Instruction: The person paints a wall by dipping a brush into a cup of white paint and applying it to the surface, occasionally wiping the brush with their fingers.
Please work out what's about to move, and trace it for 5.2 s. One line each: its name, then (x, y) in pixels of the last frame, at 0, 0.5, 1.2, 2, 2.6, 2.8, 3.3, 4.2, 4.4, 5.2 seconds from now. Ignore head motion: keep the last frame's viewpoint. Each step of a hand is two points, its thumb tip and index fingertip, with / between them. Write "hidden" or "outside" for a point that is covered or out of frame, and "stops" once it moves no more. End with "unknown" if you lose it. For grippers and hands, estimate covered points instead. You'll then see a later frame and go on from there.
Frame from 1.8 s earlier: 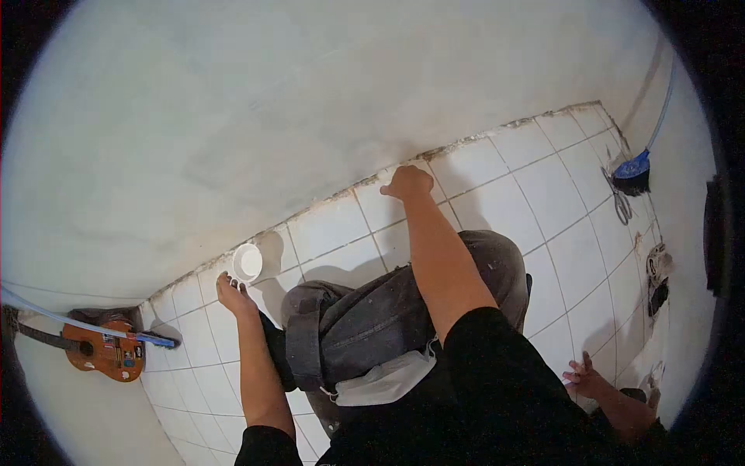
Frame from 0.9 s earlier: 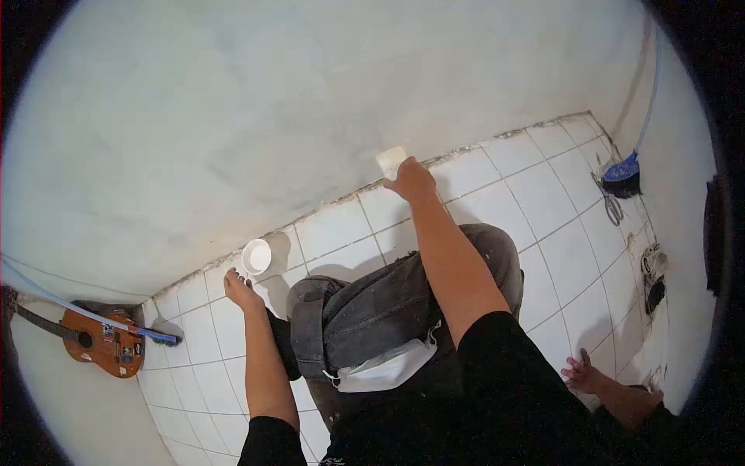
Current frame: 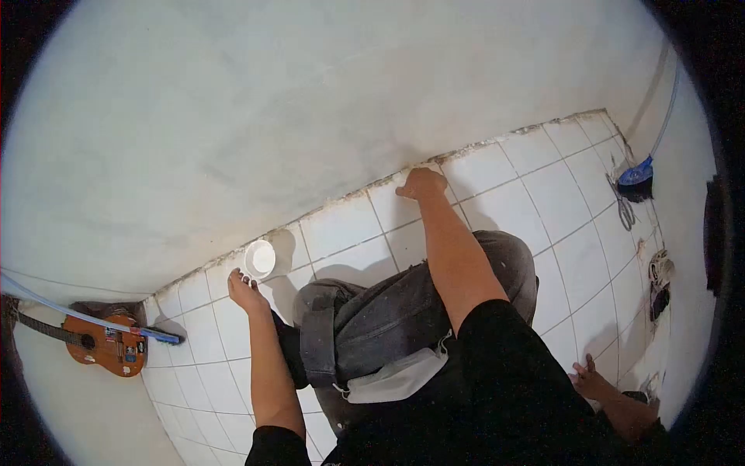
wide paintbrush with white and red handle: (417, 177) (414, 177) (418, 181) (418, 185) (405, 183) (403, 184) (301, 213) (244, 243) (245, 242) (255, 237)
right hand: (401, 194)/(416, 188) (398, 188)/(414, 182) (399, 200)/(413, 189) (395, 198)/(410, 190) (381, 187)/(402, 177) (374, 187)/(403, 180) (308, 233)/(291, 195) (252, 248)/(238, 248) (252, 249)/(239, 250) (260, 254)/(247, 227)

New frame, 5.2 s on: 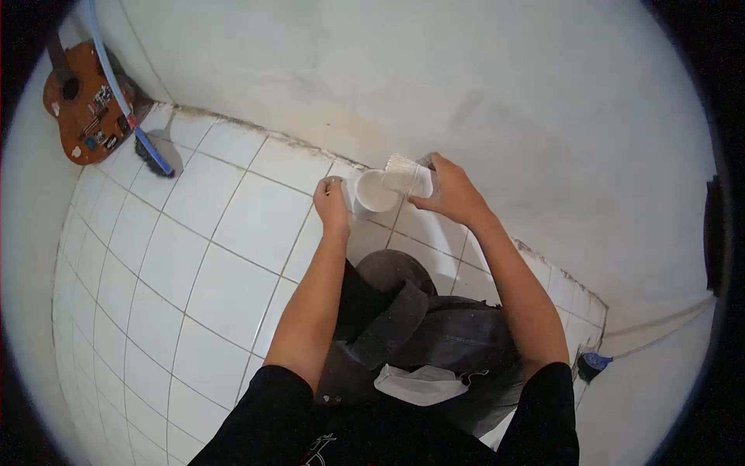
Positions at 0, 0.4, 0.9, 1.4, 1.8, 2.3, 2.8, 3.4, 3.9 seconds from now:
wide paintbrush with white and red handle: (427, 182) (530, 224) (534, 257) (525, 245) (543, 245) (563, 241) (548, 242) (561, 238) (545, 244)
right hand: (416, 197)/(426, 166) (520, 233)/(543, 208) (523, 259)/(533, 261) (512, 245)/(526, 247) (534, 238)/(544, 251) (558, 235)/(572, 243) (538, 241)/(550, 248) (555, 234)/(566, 241) (537, 242)/(545, 251)

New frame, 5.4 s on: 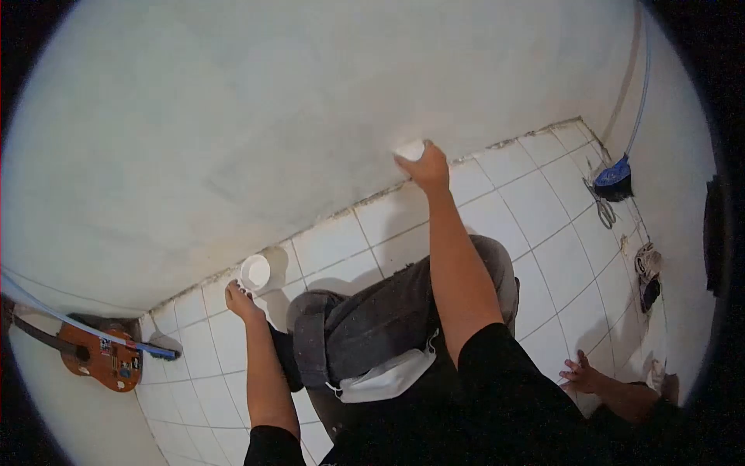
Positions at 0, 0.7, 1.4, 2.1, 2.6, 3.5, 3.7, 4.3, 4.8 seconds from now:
wide paintbrush with white and red handle: (414, 154) (413, 176) (412, 178) (409, 185) (407, 173) (404, 187) (405, 176) (413, 184) (415, 176)
right hand: (398, 158)/(423, 146) (396, 183)/(418, 178) (398, 186)/(421, 178) (392, 187)/(412, 182) (392, 179)/(418, 171) (387, 192)/(409, 181) (388, 177)/(412, 169) (399, 189)/(421, 182) (400, 180)/(422, 174)

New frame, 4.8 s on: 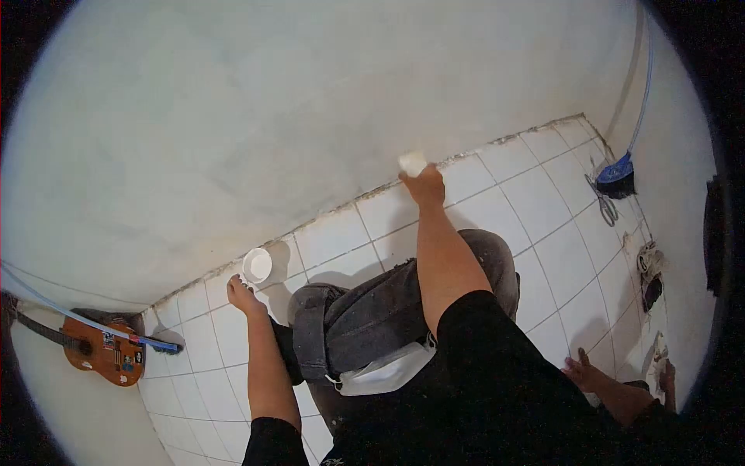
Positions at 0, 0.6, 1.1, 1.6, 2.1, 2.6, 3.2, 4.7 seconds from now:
wide paintbrush with white and red handle: (416, 170) (407, 182) (412, 195) (284, 216) (250, 244) (251, 245) (244, 246) (461, 104)
right hand: (401, 175)/(423, 169) (393, 192)/(413, 184) (384, 224)/(401, 205) (290, 234)/(267, 214) (257, 250)/(246, 249) (256, 250)/(246, 250) (253, 261)/(232, 243) (443, 99)/(473, 88)

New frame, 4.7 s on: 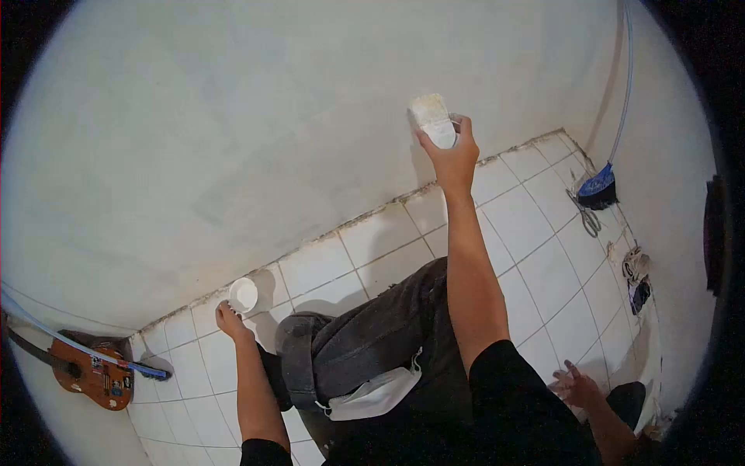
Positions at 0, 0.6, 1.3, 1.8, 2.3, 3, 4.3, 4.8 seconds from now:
wide paintbrush with white and red handle: (440, 133) (428, 126) (428, 115) (423, 123) (429, 128) (416, 153) (377, 187) (357, 197)
right hand: (422, 128)/(451, 116) (411, 127)/(437, 115) (409, 117)/(438, 105) (407, 126)/(433, 113) (413, 129)/(442, 117) (406, 162)/(428, 152) (372, 205)/(371, 163) (365, 194)/(342, 150)

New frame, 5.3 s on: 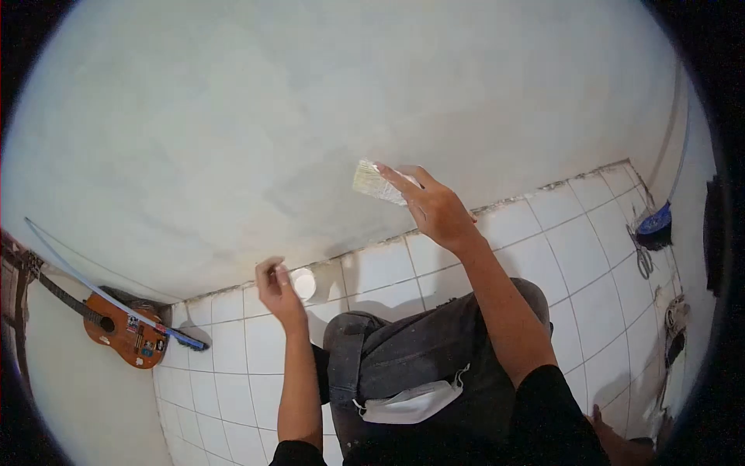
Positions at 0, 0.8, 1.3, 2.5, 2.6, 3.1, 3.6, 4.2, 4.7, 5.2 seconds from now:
wide paintbrush with white and red handle: (402, 190) (356, 228) (354, 238) (355, 233) (354, 234) (348, 243) (364, 245) (369, 235) (363, 227) (282, 255)
left hand: (280, 267)/(282, 260) (386, 245)/(383, 231) (385, 250)/(384, 234) (384, 248)/(382, 236) (382, 249)/(376, 232) (377, 251)/(374, 236) (383, 258)/(383, 241) (396, 264)/(393, 259) (383, 252)/(371, 242) (376, 246)/(348, 234)
right hand: (414, 197)/(382, 165) (392, 221)/(387, 184) (375, 230)/(366, 203) (374, 240)/(369, 224) (370, 239)/(371, 218) (368, 236)/(382, 210) (372, 264)/(378, 234) (375, 262)/(367, 222) (356, 247)/(355, 211) (292, 251)/(268, 237)

